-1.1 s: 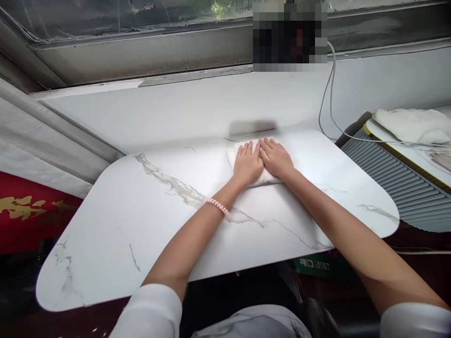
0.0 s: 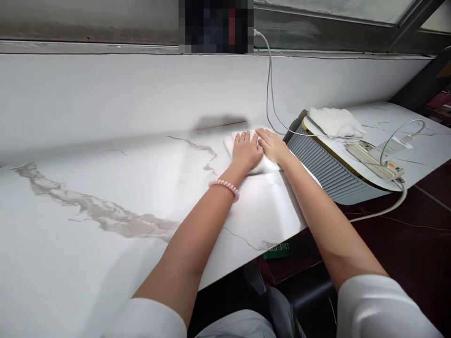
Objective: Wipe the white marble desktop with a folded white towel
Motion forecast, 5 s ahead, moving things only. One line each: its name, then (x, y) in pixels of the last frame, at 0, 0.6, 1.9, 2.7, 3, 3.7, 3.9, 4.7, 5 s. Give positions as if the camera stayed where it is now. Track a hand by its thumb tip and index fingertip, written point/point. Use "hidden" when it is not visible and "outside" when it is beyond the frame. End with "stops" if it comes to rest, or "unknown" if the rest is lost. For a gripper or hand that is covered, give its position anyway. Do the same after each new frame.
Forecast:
folded white towel: (256, 152) (263, 151) (239, 160) (230, 151) (231, 185) (214, 208) (201, 174) (195, 159) (191, 196)
left hand: (259, 143)/(256, 133) (266, 144)/(263, 133) (240, 150)/(242, 140) (230, 144)/(230, 134) (230, 176)/(230, 159) (213, 201)/(214, 179) (198, 166)/(199, 151) (191, 152)/(193, 140) (188, 188)/(191, 169)
right hand: (260, 140)/(256, 131) (267, 141)/(264, 132) (244, 146)/(240, 137) (235, 139)/(231, 132) (234, 171)/(232, 157) (217, 192)/(215, 174) (202, 159)/(199, 148) (198, 146)/(196, 137) (193, 181)/(194, 164)

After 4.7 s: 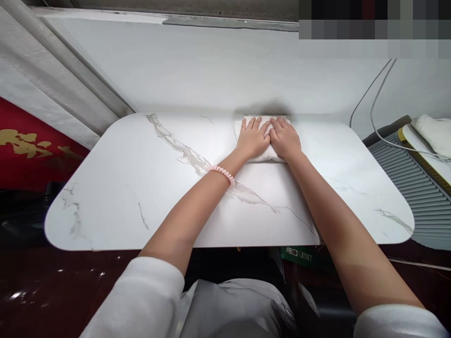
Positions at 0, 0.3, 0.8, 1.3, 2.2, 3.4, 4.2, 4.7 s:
folded white towel: (264, 140) (258, 171) (238, 206) (225, 141) (212, 165) (181, 138) (136, 146) (113, 209)
left hand: (267, 133)/(268, 122) (262, 163)/(265, 147) (238, 199)/(244, 177) (225, 133)/(229, 122) (213, 156)/(219, 142) (177, 126)/(183, 116) (134, 137)/(142, 126) (108, 201)/(120, 176)
right hand: (272, 129)/(269, 120) (265, 158)/(266, 144) (242, 193)/(247, 171) (233, 126)/(228, 123) (219, 152)/(224, 137) (178, 125)/(182, 117) (117, 135)/(140, 124) (78, 213)/(115, 178)

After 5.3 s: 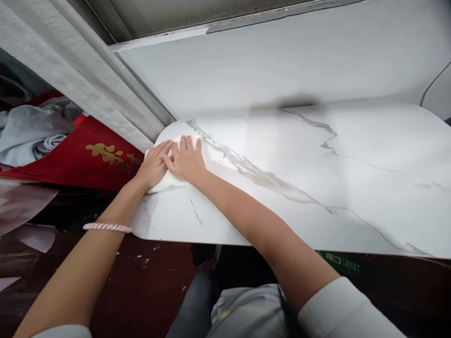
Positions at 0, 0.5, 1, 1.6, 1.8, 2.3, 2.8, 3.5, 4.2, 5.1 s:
folded white towel: (175, 164) (203, 131) (214, 163) (242, 208) (237, 168) (239, 132) (254, 165) (285, 182) (296, 127) (368, 206)
left hand: (172, 154)/(174, 143) (202, 119)/(203, 112) (210, 154)/(211, 140) (239, 199)/(240, 175) (235, 157)/(235, 141) (239, 123)/(240, 113) (253, 153)/(255, 137) (288, 169)/(286, 149) (302, 114)/(297, 105) (386, 196)/(372, 169)
right hand: (161, 157)/(174, 143) (199, 118)/(202, 113) (208, 155)/(212, 140) (239, 202)/(239, 178) (236, 158)/(236, 143) (241, 122)/(240, 113) (253, 155)/(254, 139) (288, 167)/(285, 151) (304, 111)/(296, 107) (385, 191)/(367, 172)

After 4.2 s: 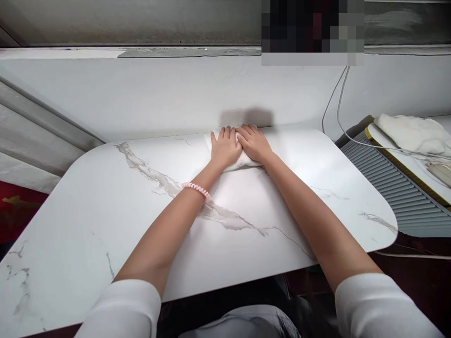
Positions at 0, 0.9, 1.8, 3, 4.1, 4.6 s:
folded white towel: (237, 149) (292, 221) (287, 149) (325, 173) (305, 193) (292, 217)
left hand: (238, 139)/(235, 129) (300, 212)/(291, 187) (293, 141)/(286, 131) (333, 167)/(325, 150) (313, 186)/(306, 167) (300, 210)/(295, 186)
right hand: (240, 136)/(235, 130) (298, 208)/(289, 189) (292, 139)/(286, 133) (335, 160)/(322, 152) (312, 183)/(306, 168) (297, 204)/(293, 186)

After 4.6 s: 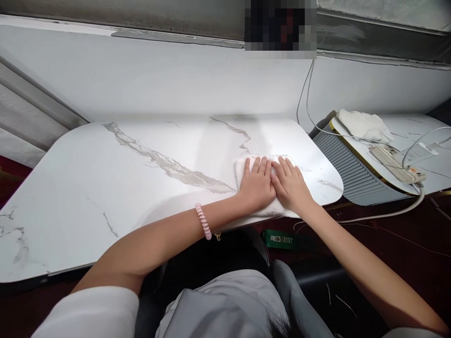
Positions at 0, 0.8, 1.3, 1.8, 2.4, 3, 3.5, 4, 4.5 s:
folded white towel: (268, 186) (243, 133) (241, 143) (230, 199) (211, 170) (201, 135) (198, 155) (192, 209) (166, 162)
left hand: (273, 178)/(270, 161) (246, 122)/(245, 115) (242, 135)/(240, 125) (231, 192)/(231, 172) (210, 160)/(210, 146) (199, 124)/(201, 117) (198, 145)/(196, 133) (191, 201)/(191, 179) (161, 151)/(165, 140)
right hand: (271, 173)/(270, 162) (247, 120)/(243, 118) (242, 133)/(240, 127) (232, 189)/(233, 171) (210, 157)/(211, 148) (202, 123)/(202, 118) (200, 143)/(199, 133) (191, 200)/(193, 178) (163, 148)/(163, 142)

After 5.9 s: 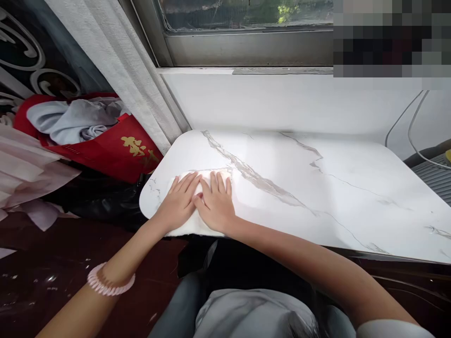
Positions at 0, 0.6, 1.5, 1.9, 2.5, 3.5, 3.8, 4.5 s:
folded white towel: (200, 201) (189, 166) (204, 147) (219, 183) (233, 170) (268, 155) (277, 185) (313, 184)
left hand: (198, 194)/(203, 178) (188, 158)/(194, 149) (204, 140)/(206, 133) (218, 176)/(219, 163) (237, 163)/(237, 152) (273, 146)/(270, 138) (284, 174)/(278, 159) (324, 173)/(317, 159)
right hand: (194, 195)/(199, 179) (186, 158)/(193, 148) (202, 141)/(206, 133) (219, 179)/(221, 164) (234, 159)/(236, 152) (275, 143)/(271, 139) (284, 171)/(278, 161) (322, 168)/(317, 160)

